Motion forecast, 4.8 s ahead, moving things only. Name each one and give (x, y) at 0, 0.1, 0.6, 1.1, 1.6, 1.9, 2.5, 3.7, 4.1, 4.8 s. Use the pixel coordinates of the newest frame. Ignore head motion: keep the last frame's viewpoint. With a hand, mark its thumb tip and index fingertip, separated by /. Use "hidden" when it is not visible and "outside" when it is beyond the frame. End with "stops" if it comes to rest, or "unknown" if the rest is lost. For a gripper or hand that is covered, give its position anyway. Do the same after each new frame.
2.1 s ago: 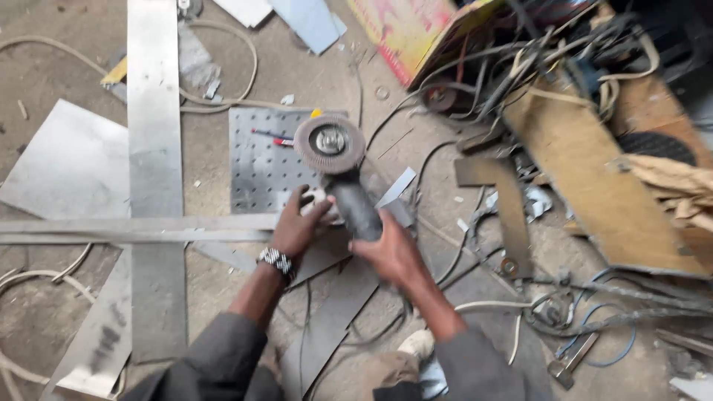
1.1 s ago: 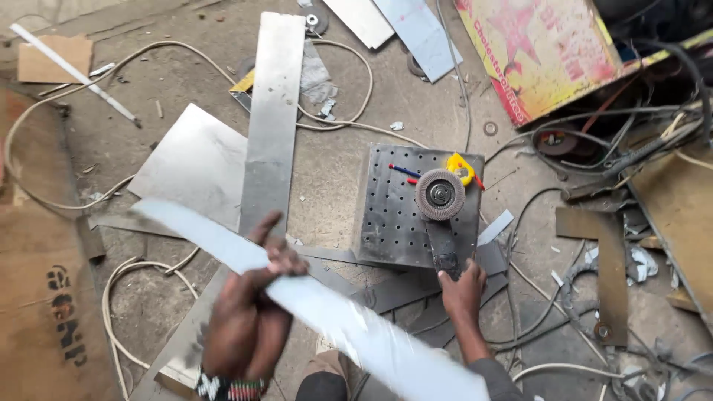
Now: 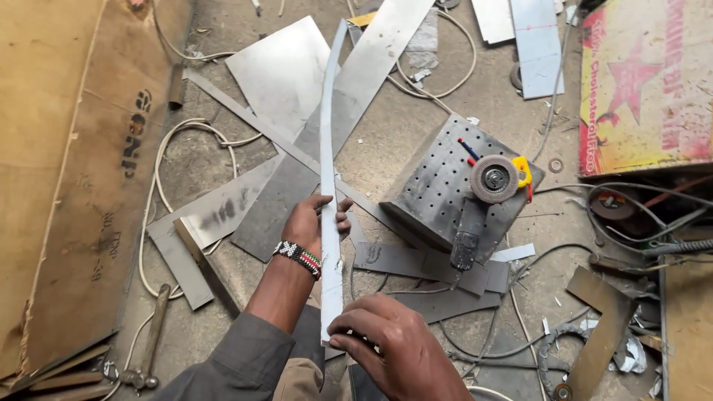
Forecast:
long narrow metal strip with protective film: (328, 178) (318, 181) (307, 186) (302, 182) (287, 174) (273, 172) (253, 174) (106, 170) (59, 168) (105, 178)
left hand: (332, 199)/(330, 199) (327, 194)/(325, 198) (325, 194)/(320, 199) (320, 197)/(326, 197) (304, 199)/(339, 208) (288, 214)/(311, 215) (274, 219)/(300, 216) (164, 314)/(135, 287) (146, 309)/(123, 277) (137, 322)/(122, 297)
right hand: (329, 337)/(331, 333) (319, 343)/(321, 333) (313, 346)/(316, 341) (304, 342)/(307, 333) (305, 324)/(306, 320) (281, 338)/(293, 334) (285, 295)/(292, 295) (160, 289)/(168, 279) (146, 266)/(155, 265) (238, 196)/(223, 190)

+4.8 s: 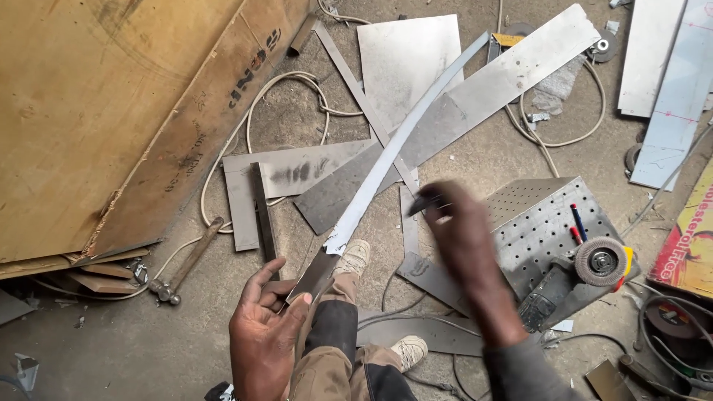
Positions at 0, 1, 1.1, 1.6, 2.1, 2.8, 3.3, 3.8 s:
long narrow metal strip with protective film: (381, 169) (368, 172) (373, 174) (375, 171) (370, 182) (344, 180) (332, 180) (342, 186)
left hand: (309, 297)/(282, 259) (310, 315)/(282, 273) (307, 313)/(282, 274) (306, 318)/(280, 280) (289, 334)/(268, 304) (239, 302)/(261, 281) (249, 303)/(263, 272) (241, 314)/(256, 294)
right hand: (425, 207)/(417, 197) (323, 257)/(331, 262) (327, 259)/(333, 264) (337, 246)/(339, 245) (354, 249)/(372, 240) (326, 240)/(336, 228) (303, 259)/(307, 260) (414, 189)/(413, 176)

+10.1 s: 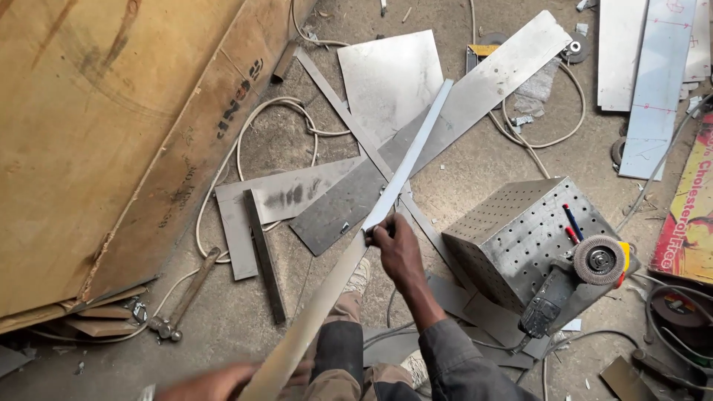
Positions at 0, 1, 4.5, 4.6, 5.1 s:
long narrow metal strip with protective film: (356, 247) (390, 237) (434, 232) (439, 229) (471, 218)
blue and black protective film: (407, 165) (422, 192) hidden hidden (457, 195)
left hand: outside/(306, 366) (374, 283)/(379, 275) (372, 332)/(370, 303) (420, 296)/(415, 269) (435, 279)/(442, 289)
right hand: (377, 227)/(377, 230) (465, 171)/(469, 172) (424, 253)/(432, 242) (425, 254)/(435, 244) (465, 231)/(463, 233)

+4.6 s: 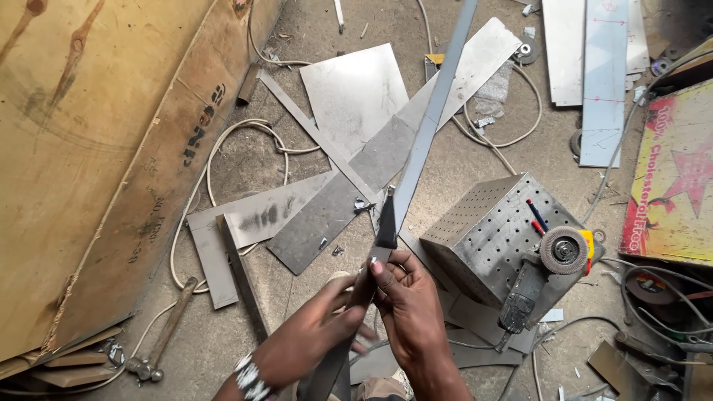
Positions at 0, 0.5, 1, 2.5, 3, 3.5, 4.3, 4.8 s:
long narrow metal strip with protective film: (387, 239) (413, 225) (382, 253) hidden hidden hidden hidden hidden
blue and black protective film: hidden (418, 202) (400, 188) outside outside stops
left hand: (362, 309)/(370, 281) (383, 289)/(395, 299) (344, 350)/(340, 332) unknown
right hand: (376, 265)/(387, 254) (408, 239)/(408, 241) (464, 216)/(474, 179) unknown

